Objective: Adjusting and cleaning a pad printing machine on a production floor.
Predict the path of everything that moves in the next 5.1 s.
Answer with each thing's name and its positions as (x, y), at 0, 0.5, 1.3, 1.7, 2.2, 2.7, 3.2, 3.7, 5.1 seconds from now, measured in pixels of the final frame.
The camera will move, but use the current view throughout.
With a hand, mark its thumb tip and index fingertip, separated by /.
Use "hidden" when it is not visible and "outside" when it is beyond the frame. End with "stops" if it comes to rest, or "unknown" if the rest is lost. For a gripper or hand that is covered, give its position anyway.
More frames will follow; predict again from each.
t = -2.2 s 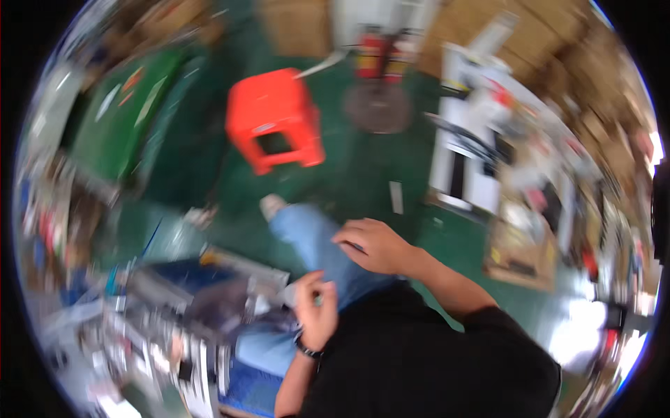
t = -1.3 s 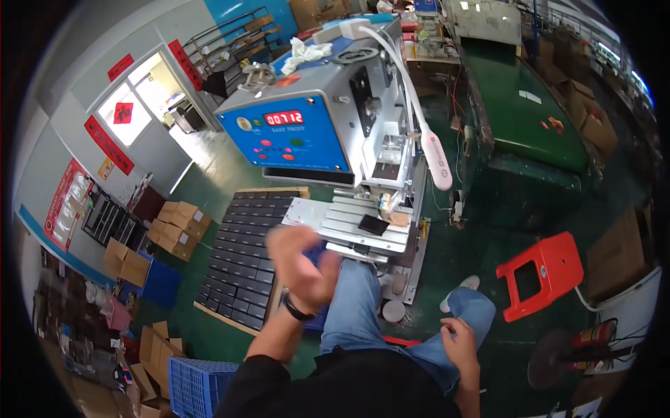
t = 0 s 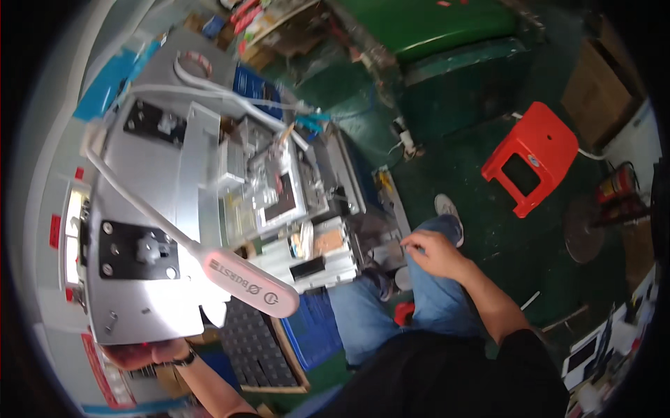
oval metal clamp plate with screws: hidden hidden (97, 291) (58, 258) (340, 347) (385, 310) (382, 308) (375, 318) (369, 306)
left hand: (150, 359)/(95, 334) (150, 363)/(102, 341) (184, 342)/(115, 322) (178, 340)/(112, 325) (345, 367)/(318, 331) (383, 332)/(373, 307) (380, 331)/(366, 309) (376, 328)/(372, 300) (359, 312)/(358, 298)
right hand: (410, 250)/(406, 243) (418, 249)/(413, 244) (83, 289)/(83, 256) (45, 261)/(50, 237) (343, 351)/(335, 335) (392, 312)/(384, 301) (390, 308)/(380, 293) (379, 306)/(379, 300) (379, 309)/(372, 312)

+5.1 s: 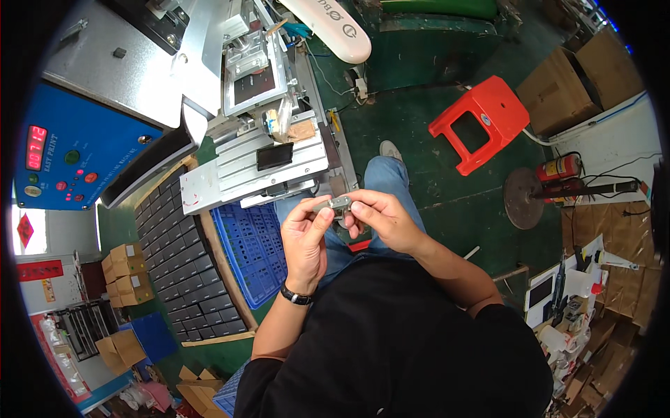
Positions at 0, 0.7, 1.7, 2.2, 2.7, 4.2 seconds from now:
oval metal clamp plate with screws: (340, 204) (342, 205) (363, 172) (342, 132) (327, 139) (310, 142)
left hand: (330, 211)/(328, 196) (342, 214)/(336, 196) (298, 146)/(269, 118) (295, 143)/(271, 117) (290, 139)/(274, 118) (308, 155)/(272, 117)
right hand: (352, 207)/(343, 214) (344, 217)/(335, 193) (363, 182)/(361, 165) (339, 139)/(341, 128) (327, 148)/(331, 135) (313, 155)/(319, 134)

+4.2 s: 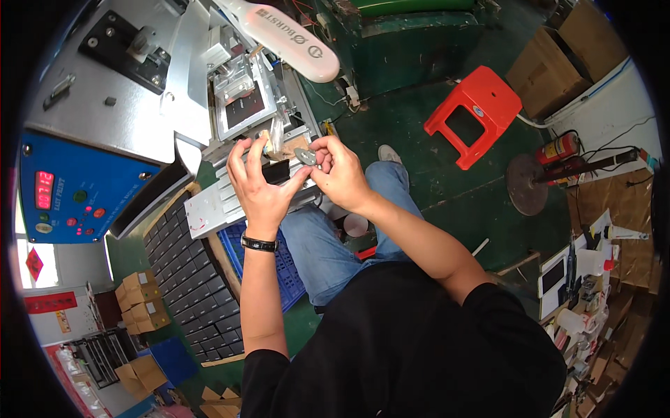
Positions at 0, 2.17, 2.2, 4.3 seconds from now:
right hand: (310, 169)/(313, 148) (311, 169)/(318, 162) (311, 168)/(319, 162) (305, 171)/(313, 166)

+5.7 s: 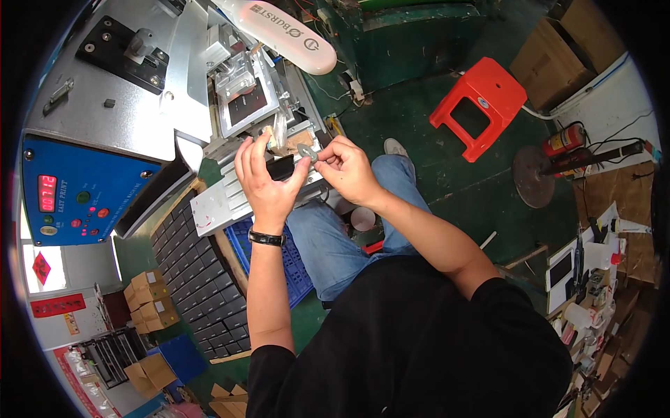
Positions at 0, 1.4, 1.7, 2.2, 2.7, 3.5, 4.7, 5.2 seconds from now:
teal-handled hex key: hidden hidden hidden hidden hidden (394, 130) (301, 130) (298, 131)
left hand: (303, 161)/(267, 133) (297, 160)/(267, 133) (308, 162)/(267, 133) (309, 162)/(266, 135) (316, 167)/(272, 137) (318, 162)/(275, 131) stops
right hand: (316, 166)/(320, 161) (315, 166)/(323, 160) (325, 161)/(333, 144) (343, 86)/(332, 80) (279, 51)/(286, 47) (392, 158)/(390, 116) (312, 131)/(295, 121) (305, 132)/(292, 114)

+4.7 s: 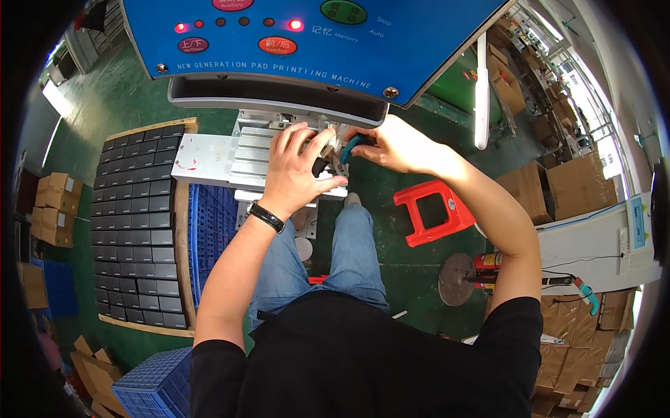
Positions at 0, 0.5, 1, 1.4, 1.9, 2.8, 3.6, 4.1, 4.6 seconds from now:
right hand: (360, 154)/(350, 137) (353, 151)/(353, 131) (350, 146)/(350, 121) (347, 147)/(351, 124) (365, 152)/(356, 139) (355, 153)/(344, 139) (355, 154)/(361, 143) (360, 152)/(348, 136) (356, 153)/(345, 139)

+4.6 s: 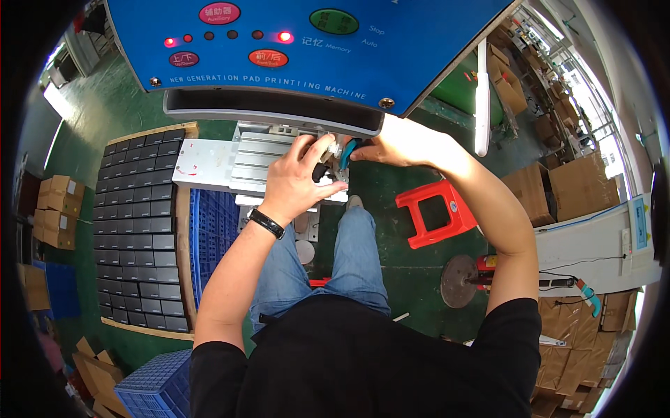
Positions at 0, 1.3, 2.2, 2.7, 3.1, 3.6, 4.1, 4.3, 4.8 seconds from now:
teal-handled hex key: (348, 152) (349, 139) (360, 146) (357, 150) (353, 150) (353, 149) (354, 152) (353, 150) (356, 146)
right hand: (356, 157)/(345, 144) (352, 145)/(365, 146) (368, 154)/(364, 143) (363, 158)/(357, 146) (364, 151)/(349, 139) (364, 153)/(351, 139) (364, 159)/(355, 146) (363, 155)/(355, 139) (354, 159)/(370, 146)

